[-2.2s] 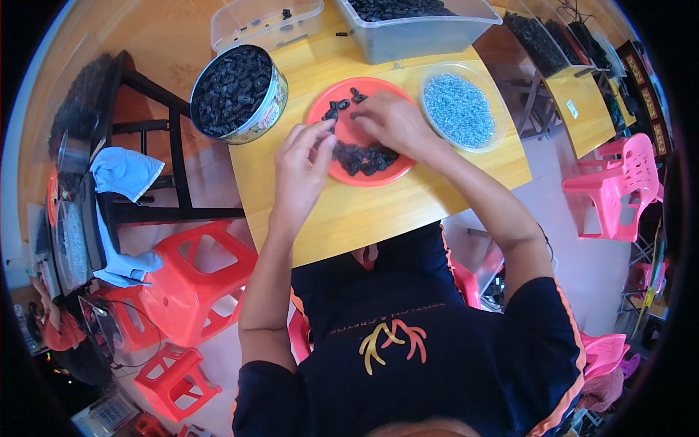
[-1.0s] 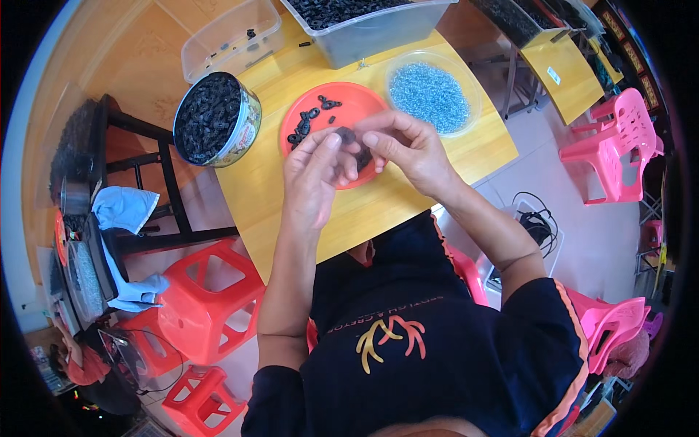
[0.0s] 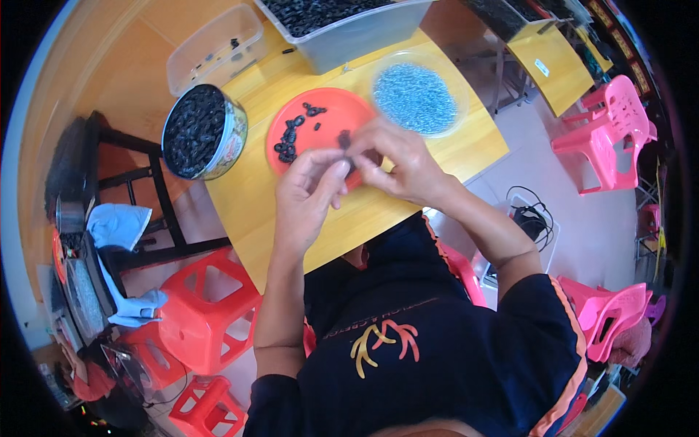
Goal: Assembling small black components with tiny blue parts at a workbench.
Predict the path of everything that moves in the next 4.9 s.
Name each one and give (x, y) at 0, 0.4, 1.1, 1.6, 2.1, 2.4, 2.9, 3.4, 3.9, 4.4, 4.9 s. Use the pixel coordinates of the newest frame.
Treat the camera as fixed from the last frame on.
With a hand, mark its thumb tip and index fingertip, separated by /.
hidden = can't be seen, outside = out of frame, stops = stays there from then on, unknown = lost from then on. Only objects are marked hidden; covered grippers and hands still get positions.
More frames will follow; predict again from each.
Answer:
black oval plastic component: (348, 165) (342, 171) (340, 168) (352, 160) (359, 155) (343, 166) (307, 176) (308, 170) (333, 176) stops
small black plastic plunger: (317, 127) (317, 127) (317, 127) (317, 127) (317, 127) (317, 127) (319, 137) (322, 149) (335, 171) (335, 169) hidden
tiny blue metal spring: hidden hidden hidden (422, 78) (365, 149) hidden hidden hidden hidden hidden hidden
left hand: (344, 167)/(344, 156) (336, 176)/(340, 167) (335, 174)/(339, 164) (348, 168)/(352, 158) (352, 162)/(363, 152) (337, 170)/(347, 159) (303, 185)/(308, 172) (302, 178)/(309, 165) (323, 183)/(330, 170) (325, 181)/(327, 171) (329, 176)/(331, 169)
right hand: (361, 160)/(359, 152) (425, 91)/(423, 84) (432, 85)/(431, 81) (430, 76)/(420, 73) (372, 143)/(364, 137) (358, 172)/(346, 155) (327, 127)/(323, 123) (324, 141)/(318, 146) (339, 165)/(329, 164) (342, 165)/(332, 161) (346, 168)/(342, 165)

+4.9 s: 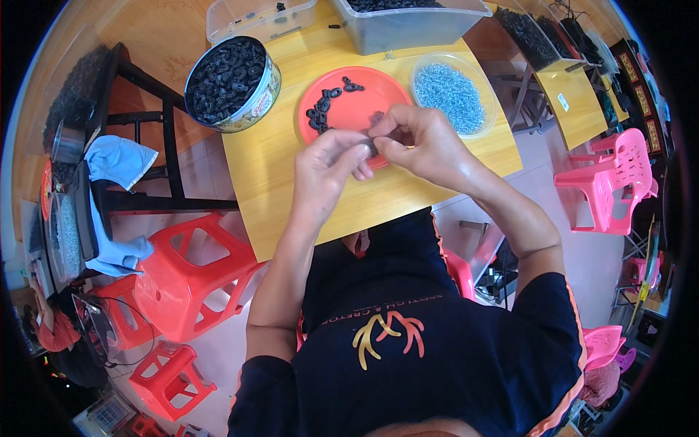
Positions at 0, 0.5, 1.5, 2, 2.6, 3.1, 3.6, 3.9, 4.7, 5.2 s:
black oval plastic component: (370, 145) (367, 135) (370, 152) (375, 145) (382, 145) (393, 144) (402, 147) (394, 142) (401, 154) (215, 93)
left hand: (364, 148)/(366, 142) (357, 139)/(358, 131) (384, 157)/(380, 133) (383, 156)/(375, 134) (371, 152)/(377, 131) (385, 152)/(389, 129) (387, 157)/(398, 132) (386, 154)/(387, 133) (395, 162)/(398, 147) (230, 85)/(217, 68)
right hand: (382, 143)/(379, 140) (381, 131)/(370, 129) (382, 138)/(372, 148) (388, 128)/(371, 151) (396, 130)/(378, 140) (412, 135)/(388, 144) (419, 138)/(392, 146) (418, 125)/(387, 142) (418, 131)/(386, 159) (401, 106)/(397, 102)

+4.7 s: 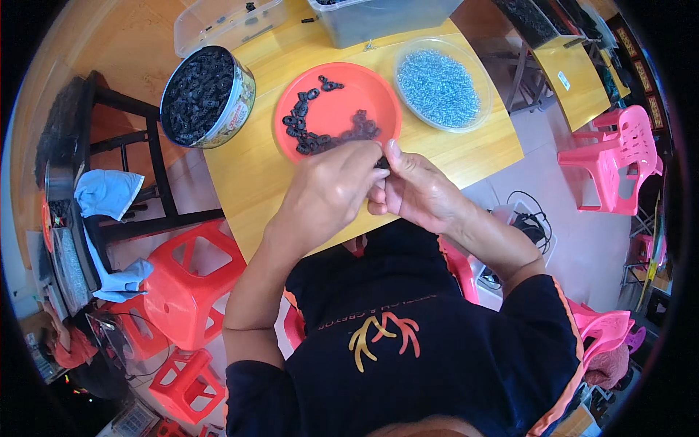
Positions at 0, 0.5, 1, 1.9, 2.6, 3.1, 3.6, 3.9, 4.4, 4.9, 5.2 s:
black oval plastic component: (382, 163) (189, 112) hidden hidden hidden hidden hidden hidden hidden hidden hidden
black oval plastic component: hidden hidden hidden (320, 111) (325, 118) (329, 125) (344, 136) (333, 147) stops
left hand: (377, 172)/(378, 155) (203, 102)/(187, 86) (274, 130)/(262, 107) (312, 127)/(313, 114) (299, 141)/(298, 129) (330, 136)/(321, 122) (345, 141)/(340, 119) (338, 153)/(337, 140) (331, 155)/(327, 141) stops
right hand: (399, 135)/(366, 169) (384, 104)/(379, 99) (361, 105)/(363, 99) (352, 112)/(347, 103) (325, 112)/(330, 99) (338, 109)/(336, 119) (348, 123)/(348, 120) (349, 148)/(352, 140) (467, 98)/(467, 92) (443, 97)/(436, 87) (448, 96)/(443, 87)

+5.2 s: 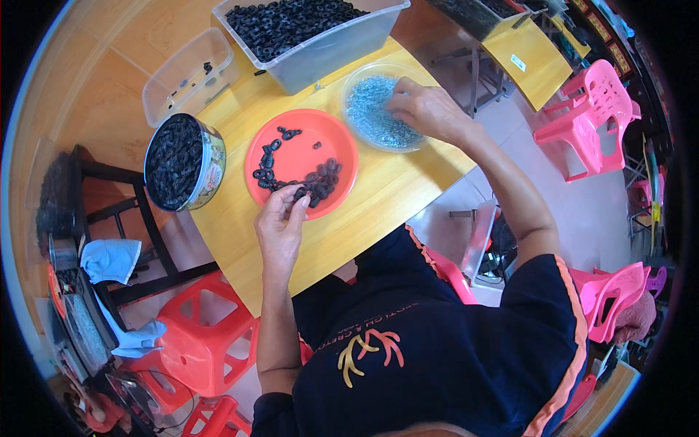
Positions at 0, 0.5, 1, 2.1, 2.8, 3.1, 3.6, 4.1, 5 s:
black oval plastic component: (300, 193) (300, 193) (302, 191) (322, 185) (316, 210) (291, 204) (286, 197) (296, 203) (297, 205)
small black plastic plunger: (317, 145) (317, 145) (317, 145) (317, 145) (317, 145) (310, 152) (297, 164) (302, 198) hidden
left hand: (305, 199)/(301, 186) (305, 199)/(300, 187) (307, 198)/(303, 185) (330, 194)/(325, 177) (320, 218)/(319, 204) (298, 211)/(296, 199) (288, 203)/(291, 191) (295, 207)/(301, 197) (295, 205)/(298, 197)
right hand: (400, 116)/(393, 109) (397, 106)/(393, 101) (395, 114)/(388, 106) (337, 171)/(330, 171) (327, 183)/(327, 180) (330, 142)/(328, 138) (301, 166)/(300, 164) (306, 193)/(303, 192) (308, 198)/(309, 194)

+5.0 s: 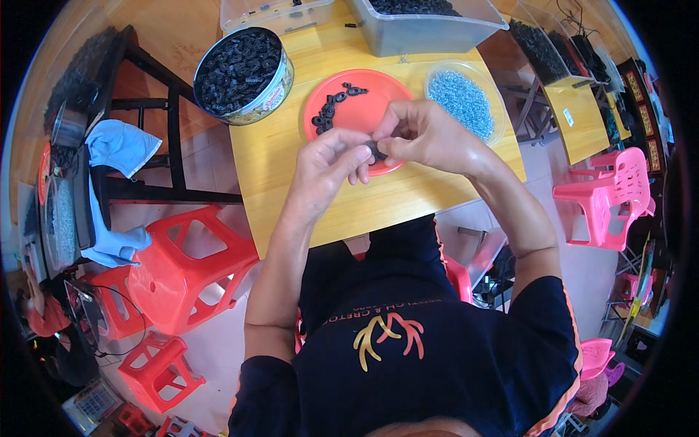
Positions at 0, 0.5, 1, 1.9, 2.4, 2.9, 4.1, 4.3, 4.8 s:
black oval plastic component: (371, 147) (372, 139) (378, 135) (372, 131) (373, 137) (378, 139) (385, 130) stops
left hand: (365, 148)/(369, 144) (363, 144)/(367, 136) (370, 139)/(378, 131) (365, 135)/(369, 129) (370, 138)/(371, 133) (372, 142)/(377, 133) (381, 139)/(383, 120) (386, 140)/(387, 123) (383, 144)/(384, 129)
right hand: (382, 147)/(383, 144) (382, 132)/(376, 132) (390, 124)/(373, 140) (383, 125)/(378, 127) (382, 133)/(384, 136) (390, 127)/(378, 147) (396, 116)/(386, 130) (401, 117)/(386, 134) (404, 119)/(392, 131)

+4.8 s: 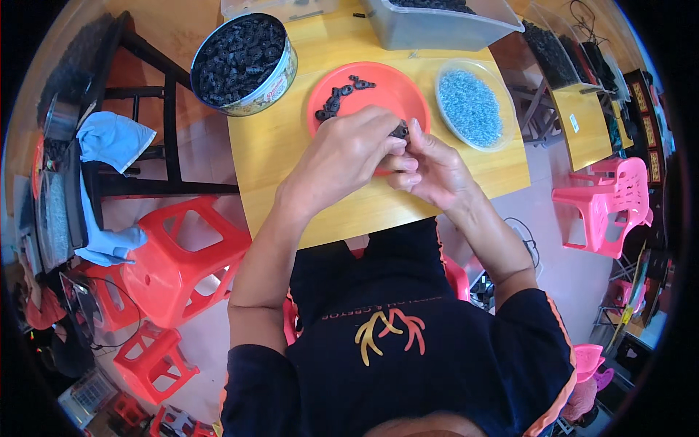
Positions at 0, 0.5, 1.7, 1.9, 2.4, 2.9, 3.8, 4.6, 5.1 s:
black oval plastic component: (399, 131) (403, 131) (396, 128) (395, 127) hidden hidden hidden (330, 100) hidden
left hand: (393, 145)/(394, 129) (400, 140)/(400, 127) (395, 139)/(394, 125) (393, 137)/(392, 125) (388, 140)/(392, 131) (385, 135)/(385, 132) (387, 135)/(386, 127) (328, 110)/(322, 92) (303, 99)/(294, 76)
right hand: (416, 120)/(403, 131) (422, 115)/(398, 136) (408, 122)/(407, 129) (403, 121)/(404, 127) (397, 124)/(399, 127) (393, 127)/(395, 130) (401, 124)/(386, 140) (388, 136)/(381, 130) (355, 95)/(352, 85)

